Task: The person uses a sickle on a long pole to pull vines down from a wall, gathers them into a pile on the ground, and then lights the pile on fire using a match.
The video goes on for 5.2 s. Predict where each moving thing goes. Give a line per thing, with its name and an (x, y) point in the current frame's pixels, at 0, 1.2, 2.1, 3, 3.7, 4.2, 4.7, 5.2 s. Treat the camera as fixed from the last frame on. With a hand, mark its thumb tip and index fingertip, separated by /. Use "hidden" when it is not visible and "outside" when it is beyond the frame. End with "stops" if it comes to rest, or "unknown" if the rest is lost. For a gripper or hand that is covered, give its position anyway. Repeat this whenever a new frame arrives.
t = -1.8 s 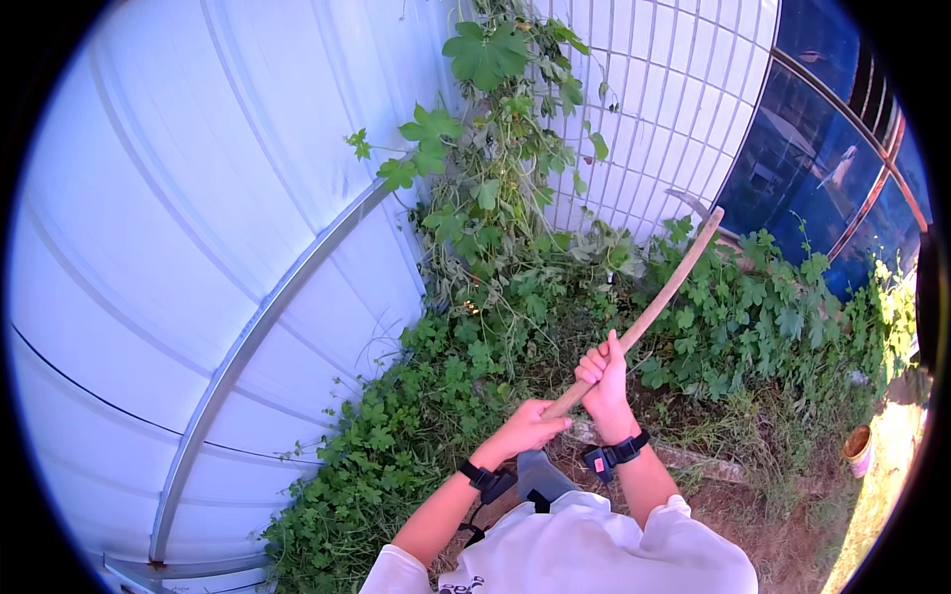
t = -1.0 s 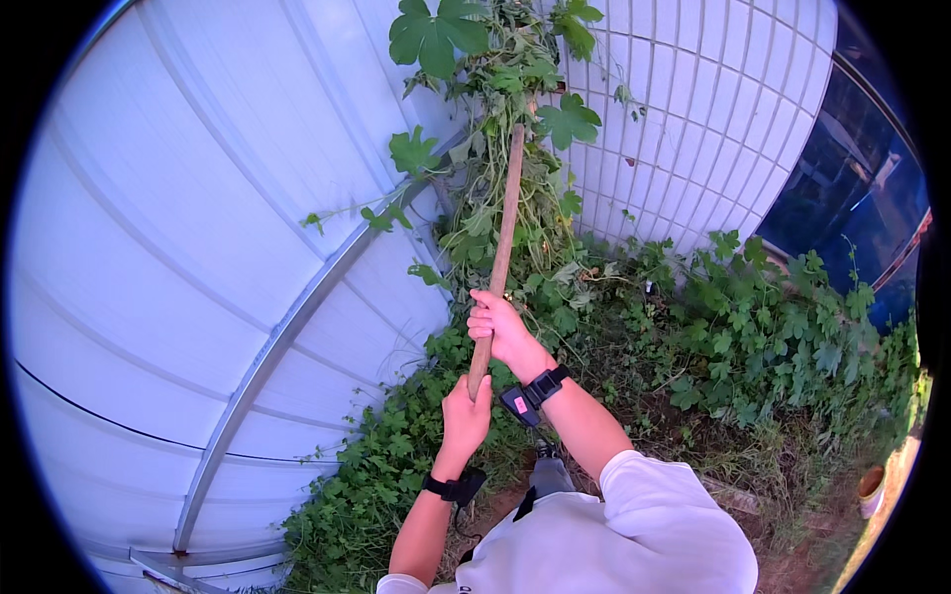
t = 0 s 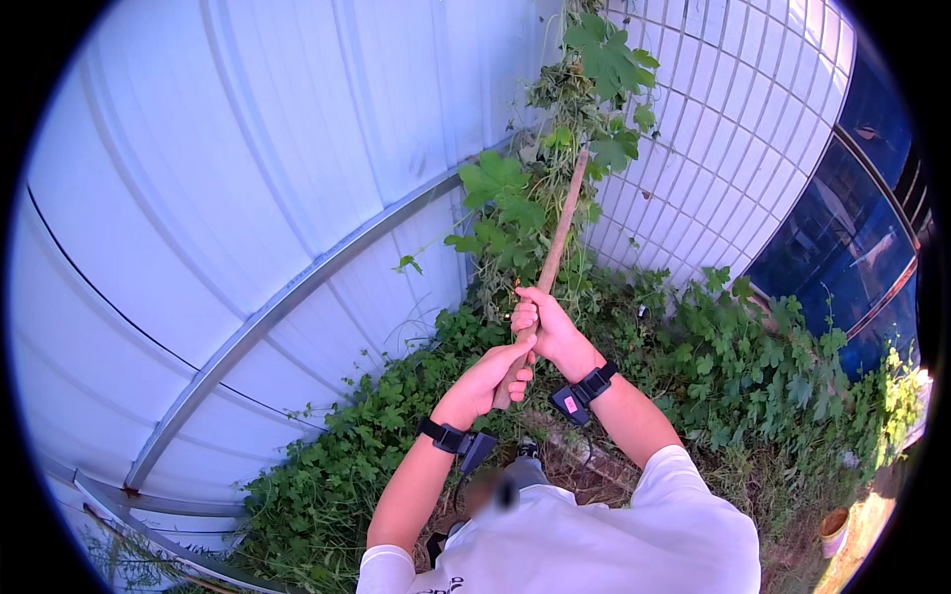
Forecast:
long wooden-handled sickle: (550, 270) (554, 469) (692, 363) (627, 148) (601, 208) (617, 274) (635, 355) (600, 405)
left hand: (532, 339)/(527, 360) (506, 584)/(493, 589) (602, 444)/(596, 457) (473, 527)/(479, 532) (533, 402)/(536, 412) (621, 293)/(616, 301) (635, 397)/(632, 398) (594, 456)/(592, 461)
right hand: (521, 288)/(534, 301) (539, 464)/(536, 480) (685, 372)/(671, 380) (611, 157)/(609, 159) (588, 227)/(586, 239) (602, 313)/(594, 327) (614, 409)/(603, 416) (572, 468)/(562, 472)

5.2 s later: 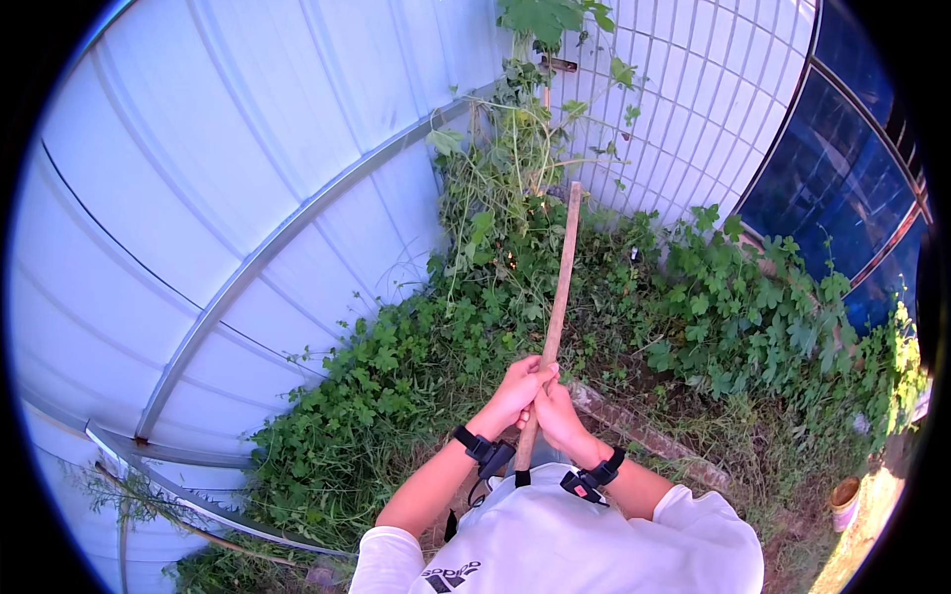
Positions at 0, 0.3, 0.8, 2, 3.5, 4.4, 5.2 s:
long wooden-handled sickle: (557, 315) (547, 326) (529, 317) (528, 376) (599, 149) (498, 129) (524, 331)
left hand: (554, 368)/(555, 375) (535, 375)/(542, 380) (521, 401)/(516, 409) (475, 512)/(475, 508) (555, 206)/(553, 213) (429, 354)/(438, 355) (516, 408)/(515, 421)
right hand: (532, 380)/(524, 386) (523, 385)/(512, 390) (514, 350)/(524, 367) (505, 375)/(516, 387) (575, 165)/(568, 176) (494, 125)/(497, 136) (507, 360)/(509, 376)

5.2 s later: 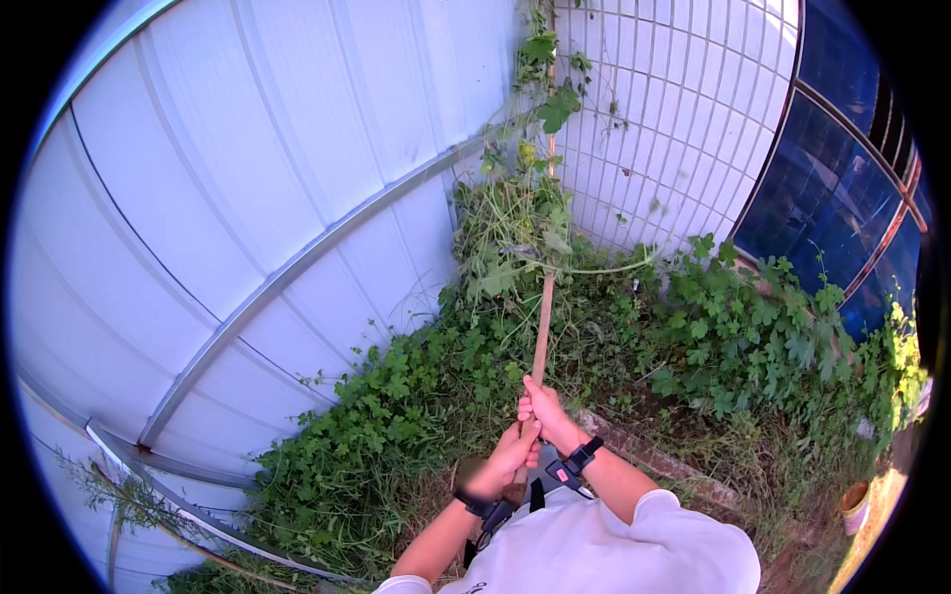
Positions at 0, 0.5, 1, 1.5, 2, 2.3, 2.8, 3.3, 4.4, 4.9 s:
long wooden-handled sickle: (541, 349) (469, 405) (467, 400) (553, 305) (565, 214) (492, 271) (534, 288) (524, 310) (641, 361) (648, 245)
left hand: (535, 421)/(534, 433) (459, 470)/(463, 475) (461, 440)/(466, 452) (517, 395)/(525, 407) (455, 427)/(464, 431) (451, 409)/(462, 415) (520, 324)/(523, 340) (509, 389)/(506, 405) (488, 422)/(499, 425) (484, 451)/(493, 457)
right hand: (524, 377)/(526, 392) (458, 430)/(460, 440) (456, 413)/(457, 422) (546, 317)/(538, 332) (568, 214)/(554, 220) (491, 278)/(480, 293) (538, 297)/(525, 315) (527, 330)/(509, 350) (627, 346)/(623, 353) (634, 248)/(634, 254)

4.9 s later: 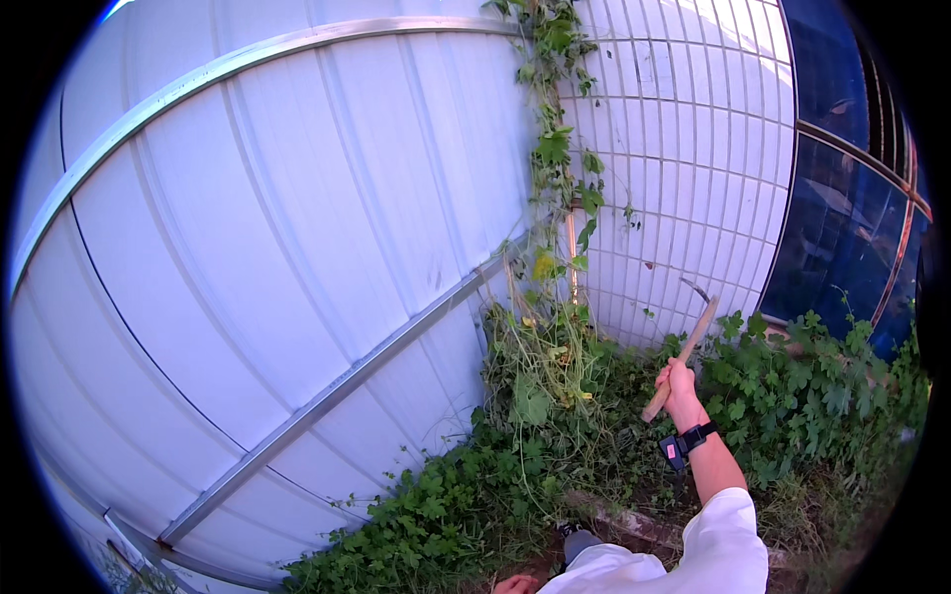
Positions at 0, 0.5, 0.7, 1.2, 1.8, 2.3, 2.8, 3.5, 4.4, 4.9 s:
long wooden-handled sickle: (685, 353) (620, 173) (589, 173) (595, 192) (608, 102) (625, 102) (627, 103) (634, 216) (680, 430) (676, 293)
bunch of leafy green vines: (554, 146) (554, 146) (554, 146) (556, 132) (578, 34) (637, 53) (640, 60) (612, 127) (567, 149) (567, 149)
left hand: (530, 580)/(539, 584) (508, 514)/(514, 517) (508, 510)/(515, 513) (510, 527)/(515, 531) (512, 518)/(514, 524) (527, 506)/(531, 513) (522, 513)/(525, 520) (519, 537)/(518, 542) (513, 566)/(509, 570) (505, 553)/(506, 559)
right hand: (671, 359)/(672, 366) (609, 180)/(605, 185) (584, 181)/(581, 186) (592, 191)/(590, 200) (606, 100)/(608, 107) (618, 88)/(618, 92) (619, 105)/(618, 112) (638, 209)/(637, 222) (670, 438)/(667, 449) (671, 328)/(670, 346)

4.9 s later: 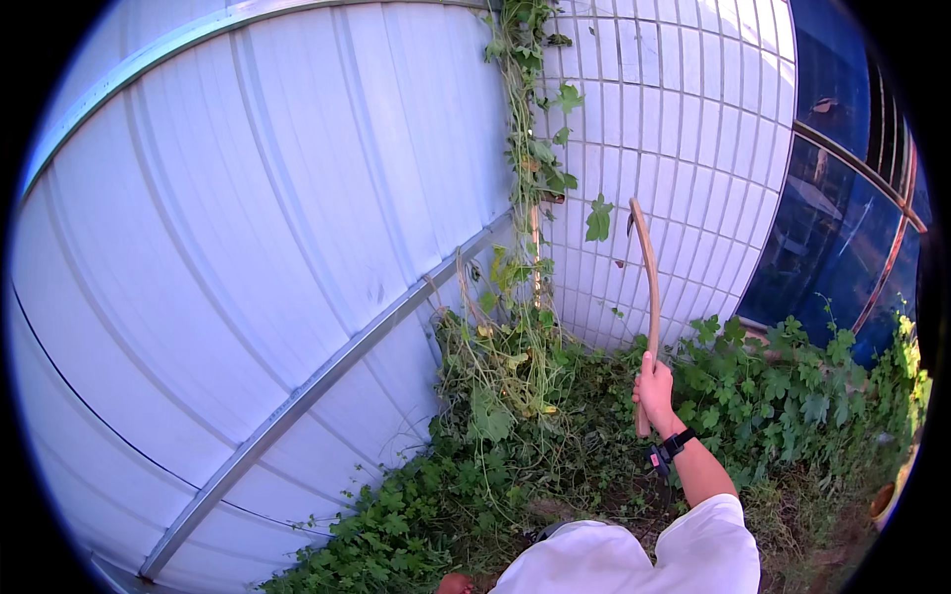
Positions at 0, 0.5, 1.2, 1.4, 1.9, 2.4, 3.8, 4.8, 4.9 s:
long wooden-handled sickle: (654, 312) (580, 117) (565, 154) (569, 159) (585, 190) (595, 201) (586, 197) (625, 120) (614, 109)
bunch of leafy green vines: (532, 148) (532, 148) (526, 139) (529, 128) (547, 123) (555, 138) (535, 140) (520, 137) (518, 135)
left hand: (472, 572)/(473, 577) (471, 531)/(473, 537) (455, 538)/(452, 545) (442, 419)/(434, 421) (516, 260)/(488, 256) (507, 246)/(483, 253) (540, 202)/(536, 213) (510, 203)/(511, 221) (510, 203)/(511, 220)
right hand: (647, 353)/(644, 371) (574, 126)/(567, 139) (562, 152)/(565, 164) (573, 154)/(578, 168) (596, 189)/(598, 208) (606, 200)/(607, 221) (600, 203)/(604, 220) (625, 159)/(618, 191) (620, 146)/(614, 178)

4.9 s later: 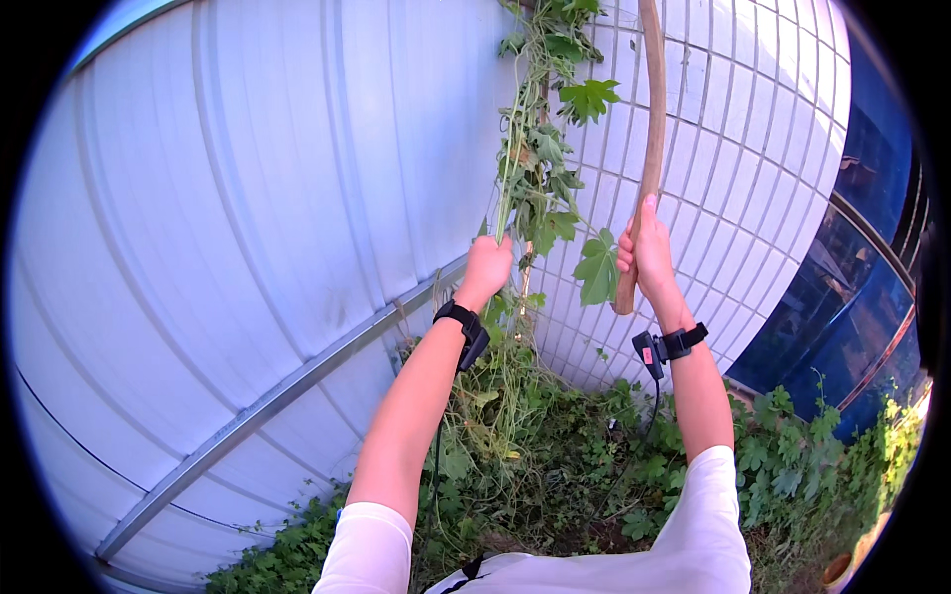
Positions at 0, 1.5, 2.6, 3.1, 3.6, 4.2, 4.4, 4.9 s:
long wooden-handled sickle: (655, 148) (582, 183) (641, 578) (555, 585) (473, 571) (367, 590) (369, 591) (458, 584)
bunch of leafy green vines: (528, 166) (492, 161) (424, 561) outside hidden hidden hidden hidden
left hand: (506, 237)/(504, 256) (467, 209)/(455, 227) outside outside unknown
right hand: (653, 196)/(637, 235) (581, 227)/(581, 255) outside outside (487, 593)/outside outside outside outside

